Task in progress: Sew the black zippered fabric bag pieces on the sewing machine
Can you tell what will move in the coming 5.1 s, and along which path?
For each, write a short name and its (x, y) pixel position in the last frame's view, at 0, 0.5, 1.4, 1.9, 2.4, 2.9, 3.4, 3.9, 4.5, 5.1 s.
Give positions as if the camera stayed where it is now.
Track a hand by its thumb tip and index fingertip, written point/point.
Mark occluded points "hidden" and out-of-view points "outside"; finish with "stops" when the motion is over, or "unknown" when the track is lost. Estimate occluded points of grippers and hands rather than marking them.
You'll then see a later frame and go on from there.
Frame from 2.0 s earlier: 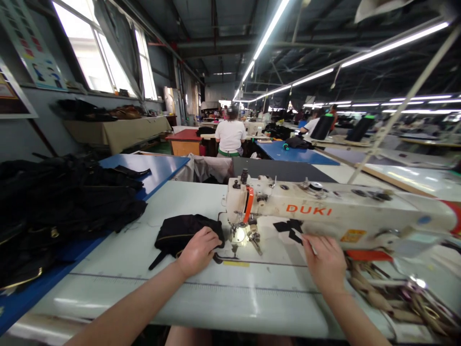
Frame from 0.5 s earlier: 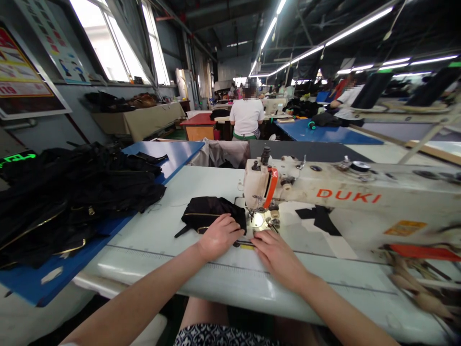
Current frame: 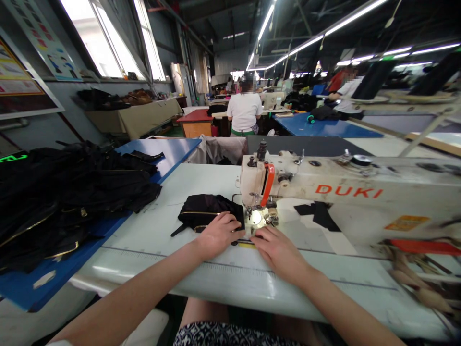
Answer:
black zippered fabric bag piece: (209, 212) (210, 211) (211, 210) (210, 210) (211, 210) (213, 208) (214, 203) stops
white fabric label: (246, 234) (247, 232) (248, 233) (247, 232) (247, 233) (248, 227) (249, 218) stops
left hand: (240, 237)/(246, 233) (240, 235)/(246, 232) (240, 235)/(247, 232) (238, 232)/(247, 232) (236, 235)/(246, 234) (240, 231)/(246, 227) (243, 223)/(247, 220) (243, 222)/(247, 219) (244, 218)/(248, 216) (243, 217)/(248, 215)
right hand: (258, 246)/(250, 243) (259, 246)/(250, 243) (260, 245)/(252, 244) (260, 240)/(250, 235) (258, 243)/(248, 238) (259, 235)/(250, 232) (257, 226)/(251, 224) (258, 226)/(252, 224) (259, 225)/(253, 222) (262, 225)/(255, 223)

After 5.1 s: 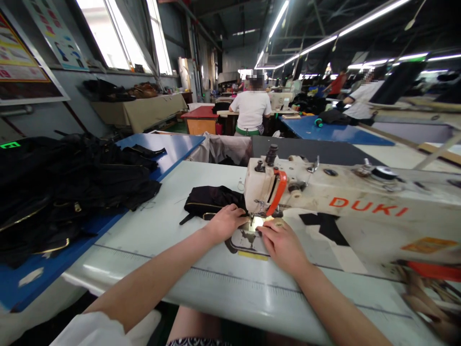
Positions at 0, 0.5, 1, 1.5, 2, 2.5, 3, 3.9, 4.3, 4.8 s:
black zippered fabric bag piece: (214, 202) (208, 206) (191, 250) (193, 326) outside (172, 287) (188, 287) (198, 255) (204, 259) (204, 260)
white fabric label: (254, 227) (250, 227) (210, 273) (218, 262) (113, 287) hidden hidden hidden hidden hidden
left hand: (245, 223)/(249, 221) (238, 227)/(244, 225) (199, 258)/(204, 234) outside/(166, 289) (83, 310)/(100, 308) (217, 241)/(221, 244) (232, 247)/(236, 248) (237, 223)/(235, 223) (247, 229)/(239, 233) (242, 230)/(241, 225)
right hand: (264, 234)/(257, 231) (266, 235)/(258, 231) (225, 256)/(227, 265) (229, 243)/(232, 248) (167, 272)/(185, 233) (204, 258)/(202, 246) (241, 245)/(233, 248) (243, 226)/(238, 230) (245, 233)/(240, 233) (245, 234)/(238, 233)

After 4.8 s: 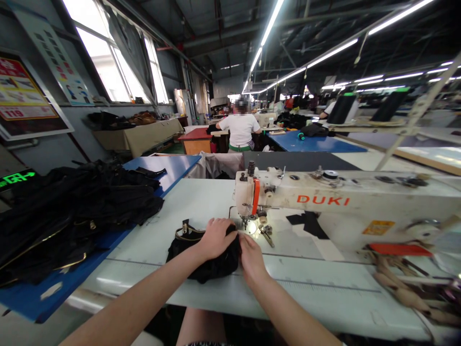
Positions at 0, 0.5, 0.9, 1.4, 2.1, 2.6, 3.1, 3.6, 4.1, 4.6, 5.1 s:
white fabric label: hidden hidden hidden (282, 228) (292, 232) (270, 260) (234, 241) (242, 240) (247, 241) stops
left hand: (236, 231)/(235, 228) (234, 232)/(232, 230) (234, 233)/(232, 232) (234, 234)/(233, 231) (233, 233)/(232, 231) (232, 232)/(231, 230) (227, 231)/(225, 229) (229, 230)/(226, 228) (241, 237)/(240, 234) stops
right hand: (238, 234)/(233, 234) (239, 235)/(238, 240) (272, 242)/(269, 243) (283, 230)/(283, 235) (303, 229)/(300, 231) (275, 254)/(270, 253) (238, 258)/(231, 259) (257, 255)/(248, 249) stops

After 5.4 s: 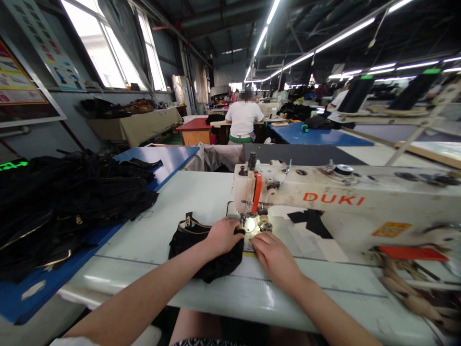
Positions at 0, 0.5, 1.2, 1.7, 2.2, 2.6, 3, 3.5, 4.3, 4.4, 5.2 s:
black zippered fabric bag piece: (206, 256) (206, 254) (205, 251) (206, 243) (207, 243) (207, 241) (206, 240) (205, 240) (207, 237) stops
white fabric label: (247, 240) (247, 237) (245, 232) (245, 226) stops
left hand: (242, 235)/(239, 232) (241, 236)/(237, 230) (238, 231)/(235, 228) (238, 225)/(234, 221) (238, 225)/(236, 220) (235, 225)/(241, 223) (239, 231)/(240, 231) (241, 233)/(244, 231) (241, 229)/(244, 228) (241, 229)/(244, 228) (240, 227)/(243, 224)
right hand: (255, 247)/(248, 245) (254, 248)/(246, 245) (250, 243)/(244, 241) (249, 235)/(244, 233) stops

